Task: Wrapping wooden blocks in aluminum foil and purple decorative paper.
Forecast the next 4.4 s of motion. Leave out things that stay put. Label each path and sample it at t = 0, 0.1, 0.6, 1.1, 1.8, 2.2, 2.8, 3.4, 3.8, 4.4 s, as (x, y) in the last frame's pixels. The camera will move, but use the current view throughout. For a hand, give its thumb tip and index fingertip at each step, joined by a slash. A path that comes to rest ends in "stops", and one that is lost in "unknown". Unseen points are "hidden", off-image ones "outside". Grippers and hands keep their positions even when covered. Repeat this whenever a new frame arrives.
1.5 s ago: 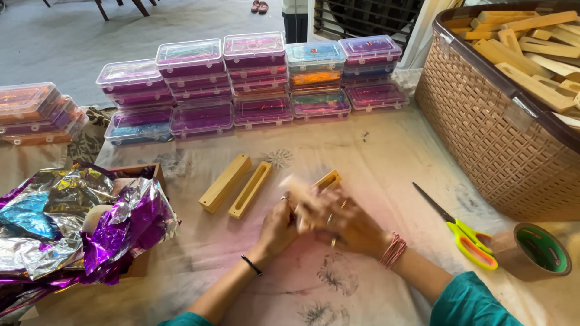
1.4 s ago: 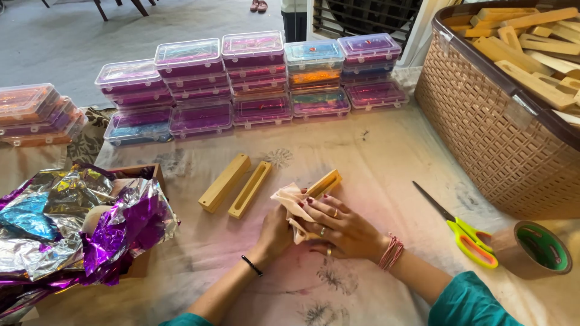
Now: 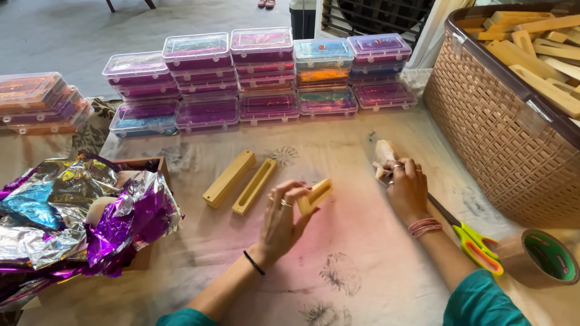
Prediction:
peach cloth: (384, 158) (381, 157) (384, 157) (385, 157) (395, 150) (402, 166) stops
slotted wooden block: (314, 197) (293, 187) (272, 167) (261, 176) (258, 175) (248, 187) stops
purple and silver foil sheet: (127, 219) (127, 219) (127, 219) (127, 219) (127, 219) (127, 219) (126, 206) (129, 203) (151, 203) (196, 187)
left hand: (317, 208)/(308, 190) (306, 196)/(294, 178) (270, 182)/(259, 160) (259, 193)/(249, 176) (262, 192)/(246, 188) (258, 187)/(225, 148) (112, 190)/(96, 179) (126, 179)/(115, 173) (158, 176)/(148, 176) (249, 182)/(247, 179)
right hand: (391, 176)/(386, 166) (391, 177)/(385, 166) (391, 179)/(386, 166) (389, 179)/(386, 167) (389, 178)/(388, 157) (361, 197)/(357, 190) (365, 201)/(359, 195) stops

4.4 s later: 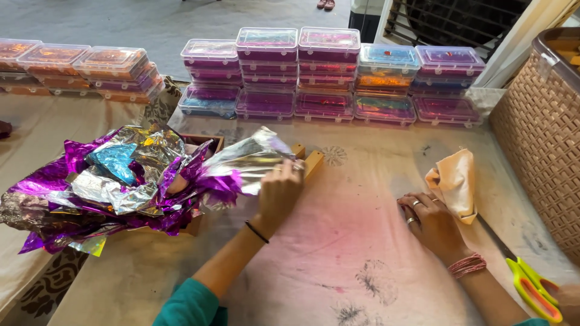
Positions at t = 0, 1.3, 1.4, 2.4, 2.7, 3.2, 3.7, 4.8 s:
slotted wooden block: (310, 164) (310, 164) (310, 164) (316, 166) (315, 167) (360, 160) (370, 191) (356, 194)
slotted wooden block: (302, 179) (302, 179) (302, 179) (309, 173) (309, 174) (352, 169) (365, 203) (352, 202)
purple and silver foil sheet: (246, 165) (364, 193) (372, 185) (372, 178) (371, 177) (367, 182) (350, 172) (347, 174)
left hand: (294, 170)/(293, 167) (354, 215)/(346, 174) (358, 206)/(352, 169) (302, 181)/(302, 166) (302, 184)/(302, 167) (340, 180)/(338, 153) (350, 207)/(358, 185) (334, 208)/(331, 188)
right hand: (406, 210)/(402, 203) (379, 227)/(378, 193) (377, 232)/(370, 202) (379, 235)/(371, 205) (378, 236)/(371, 206) (351, 239)/(356, 205) (377, 214)/(385, 191) (387, 209)/(386, 193)

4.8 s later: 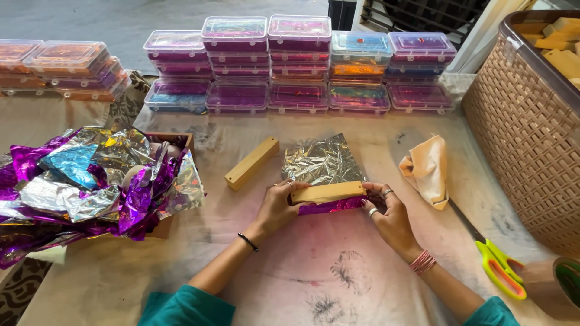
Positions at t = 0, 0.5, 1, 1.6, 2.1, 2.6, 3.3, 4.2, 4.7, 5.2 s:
left hand: (312, 205)/(308, 184) (313, 208)/(311, 189) (313, 209)/(312, 190) (294, 176)/(293, 174) (299, 171)/(298, 158) (313, 220)/(308, 212) (316, 220)/(310, 211) (300, 196)/(301, 177) (302, 199)/(304, 182) (307, 200)/(303, 181)

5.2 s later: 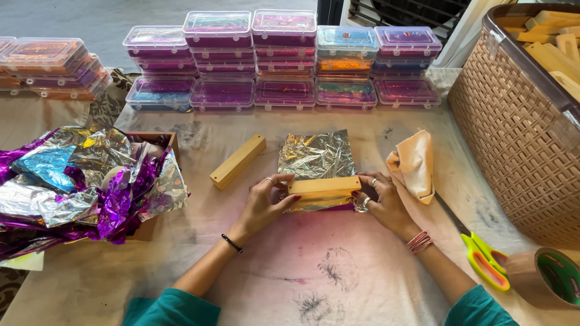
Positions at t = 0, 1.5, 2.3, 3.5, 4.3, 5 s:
purple and silver foil sheet: (316, 165) (318, 165) (323, 167) (324, 178) stops
left hand: (297, 198)/(293, 179) (295, 185)/(291, 184) (297, 183)/(293, 179) (294, 185)/(292, 181) (302, 203)/(304, 182) (300, 200)/(300, 181)
right hand: (358, 194)/(356, 176) (359, 179)/(359, 179) (361, 185)/(362, 180) (357, 191)/(355, 186) (345, 212)/(351, 176) (348, 208)/(350, 187)

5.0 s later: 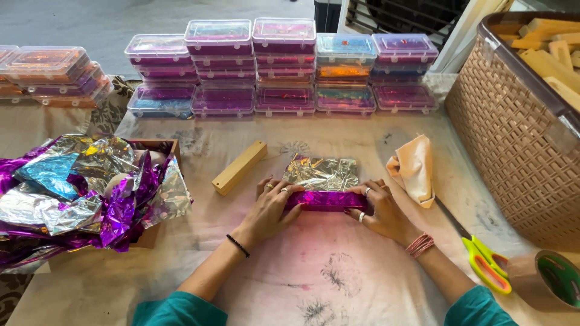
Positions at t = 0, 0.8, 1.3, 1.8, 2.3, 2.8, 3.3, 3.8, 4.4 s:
left hand: (300, 206)/(300, 187) (301, 197)/(293, 181) (301, 195)/(283, 185) (293, 190)/(281, 187) (293, 189)/(283, 183) (293, 190)/(288, 165) (297, 196)/(296, 172) (305, 200)/(298, 180) (318, 171)/(314, 162)
right hand: (349, 213)/(350, 192) (350, 207)/(357, 189) (349, 205)/(356, 186) (350, 201)/(354, 185) (349, 198)/(360, 169) (347, 202)/(345, 180) (347, 203)/(344, 184) (342, 210)/(344, 177) (327, 202)/(323, 180)

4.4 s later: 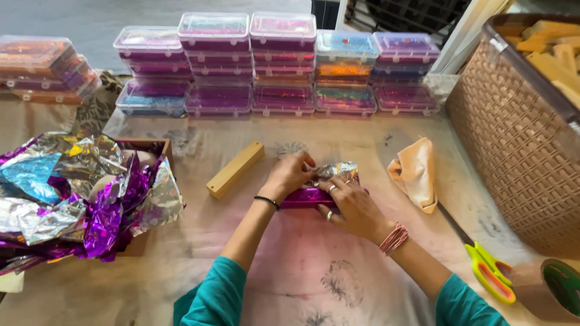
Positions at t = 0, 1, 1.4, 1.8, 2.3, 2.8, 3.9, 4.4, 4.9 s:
purple and silver foil sheet: (319, 188) (308, 197) (307, 193) (308, 193) (310, 192) (315, 191) (325, 186) (326, 183) (323, 179)
left hand: (315, 175)/(311, 165) (313, 180)/(310, 177) (313, 179)/(308, 176) (312, 177)/(310, 174) (313, 180)/(313, 178) (312, 185)/(314, 180) (303, 187)/(310, 181) (305, 179)/(307, 172) (301, 184)/(304, 169)
right hand: (324, 208)/(321, 185) (321, 205)/(317, 193) (319, 204)/(317, 189) (323, 206)/(319, 187) (326, 200)/(324, 189) (327, 199)/(332, 165) (337, 191)/(344, 180) (340, 193)/(344, 173) (339, 189)/(343, 170)

